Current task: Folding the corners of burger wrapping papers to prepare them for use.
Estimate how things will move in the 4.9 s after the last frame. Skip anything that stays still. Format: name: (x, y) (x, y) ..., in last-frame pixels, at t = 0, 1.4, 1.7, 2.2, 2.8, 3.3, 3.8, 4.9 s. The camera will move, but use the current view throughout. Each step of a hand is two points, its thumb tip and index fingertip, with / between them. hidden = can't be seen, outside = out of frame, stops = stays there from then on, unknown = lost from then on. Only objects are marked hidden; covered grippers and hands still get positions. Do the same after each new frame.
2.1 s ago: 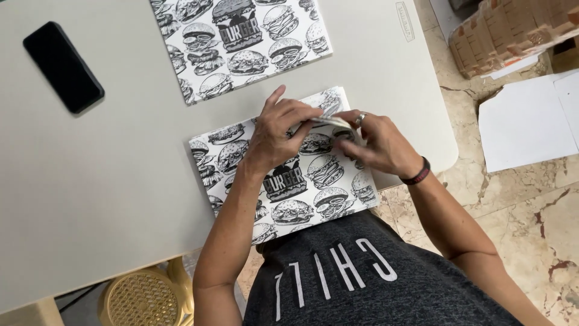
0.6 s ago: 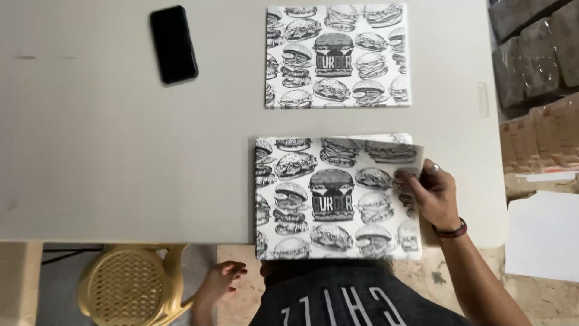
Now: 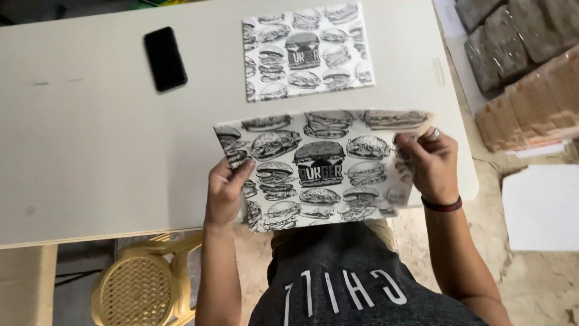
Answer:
bunch of burger-print wrapping papers: (321, 170) (305, 30) (303, 44) (303, 49) (303, 48) (305, 45) (303, 44) (308, 46)
left hand: (252, 164)/(254, 156) (248, 38)/(247, 34) (252, 51)/(249, 45) (253, 55)/(238, 51) (250, 65)/(244, 55) (278, 65)/(252, 33) (305, 92)/(301, 74) (285, 131)/(265, 113)
right hand: (399, 134)/(406, 136) (366, 24)/(367, 20) (357, 34)/(359, 32) (370, 35)/(368, 31) (367, 40)/(369, 37) (370, 37)/(368, 35) (369, 36)/(368, 35) (385, 110)/(381, 95)

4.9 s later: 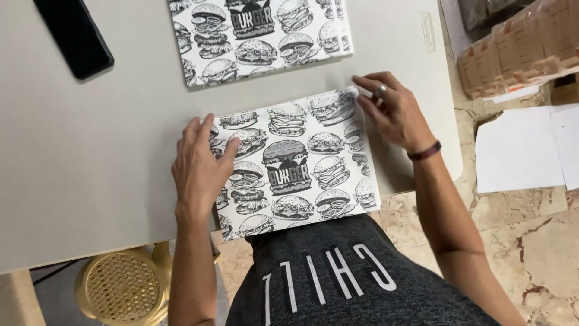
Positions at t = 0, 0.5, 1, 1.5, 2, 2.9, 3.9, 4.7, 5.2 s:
left hand: (237, 140)/(210, 115) (237, 120)/(231, 108) (235, 121)/(226, 114) (236, 155)/(210, 132) (318, 105)/(304, 83) (322, 100)/(309, 119) (328, 104)/(315, 113) (325, 102)/(319, 92) (326, 99)/(311, 123)
right hand: (358, 98)/(353, 78) (347, 92)/(349, 91) (347, 95)/(353, 89) (359, 134)/(364, 124) (349, 117)/(357, 94) (368, 104)/(351, 94) (377, 104)/(348, 97) (385, 96)/(360, 85) (357, 112)/(353, 83)

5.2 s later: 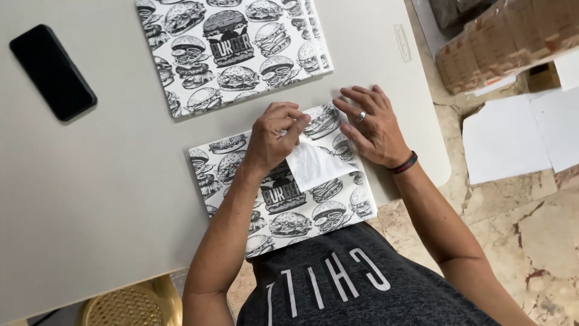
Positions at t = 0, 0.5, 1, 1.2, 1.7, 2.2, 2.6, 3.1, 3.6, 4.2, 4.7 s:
left hand: (309, 117)/(297, 141) (311, 125)/(304, 123) (305, 118)/(306, 110) (309, 120)/(302, 140) (308, 123)/(303, 124) (310, 122)/(297, 138) (308, 118)/(296, 144) (310, 122)/(301, 103) (312, 122)/(298, 136) (314, 124)/(295, 139) (317, 129)/(302, 109)
right hand: (340, 127)/(334, 99) (345, 127)/(332, 110) (360, 120)/(337, 100) (351, 121)/(332, 108) (356, 124)/(336, 98) (346, 126)/(328, 113) (353, 120)/(332, 109) (360, 117)/(338, 99) (347, 124)/(330, 112) (351, 119)/(333, 108) (357, 123)/(336, 103)

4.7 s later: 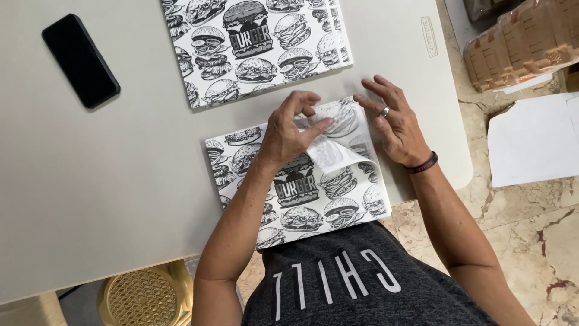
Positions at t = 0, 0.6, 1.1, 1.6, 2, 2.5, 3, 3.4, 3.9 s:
left hand: (334, 124)/(320, 103) (327, 119)/(314, 126) (326, 112)/(313, 132) (322, 110)/(316, 128) (327, 116)/(310, 133) (323, 111)/(316, 129) (328, 117)/(314, 128) (327, 114)/(316, 132) (324, 111)/(319, 119)
right hand: (376, 120)/(355, 99) (367, 123)/(347, 108) (368, 118)/(350, 106) (377, 114)/(353, 104) (365, 120)/(347, 108) (374, 116)/(353, 106) (365, 123)/(347, 110) (372, 114)/(352, 107) (379, 113)/(356, 100)

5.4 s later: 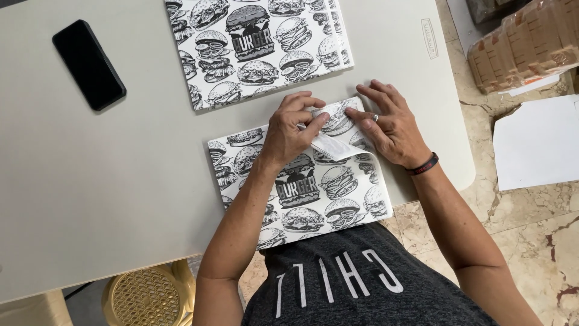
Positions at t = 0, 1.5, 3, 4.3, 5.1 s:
left hand: (327, 116)/(316, 132) (327, 113)/(315, 132) (327, 114)/(317, 133) (328, 123)/(321, 110) (323, 125)/(331, 117)
right hand: (364, 122)/(348, 110) (364, 121)/(348, 110) (370, 116)/(352, 106) (369, 121)/(352, 98) (362, 126)/(361, 128)

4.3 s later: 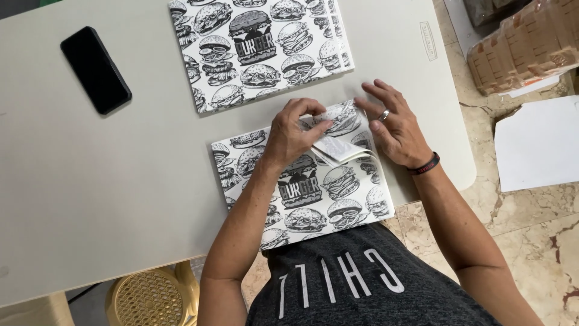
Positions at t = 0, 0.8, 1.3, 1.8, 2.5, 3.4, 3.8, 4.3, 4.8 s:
left hand: (330, 125)/(323, 112) (325, 127)/(333, 118) (325, 134)/(329, 128) (317, 119)/(325, 108) (316, 114)/(316, 140) (327, 129)/(326, 112) (327, 131)/(322, 129) (335, 133)/(322, 131) (327, 121)/(323, 127)
right hand: (371, 122)/(353, 100) (364, 127)/(362, 129) (357, 126)/(358, 126) (357, 135)/(359, 137) (371, 124)/(356, 103) (372, 124)/(359, 97) (371, 122)/(355, 107) (366, 125)/(352, 111) (375, 123)/(355, 103)

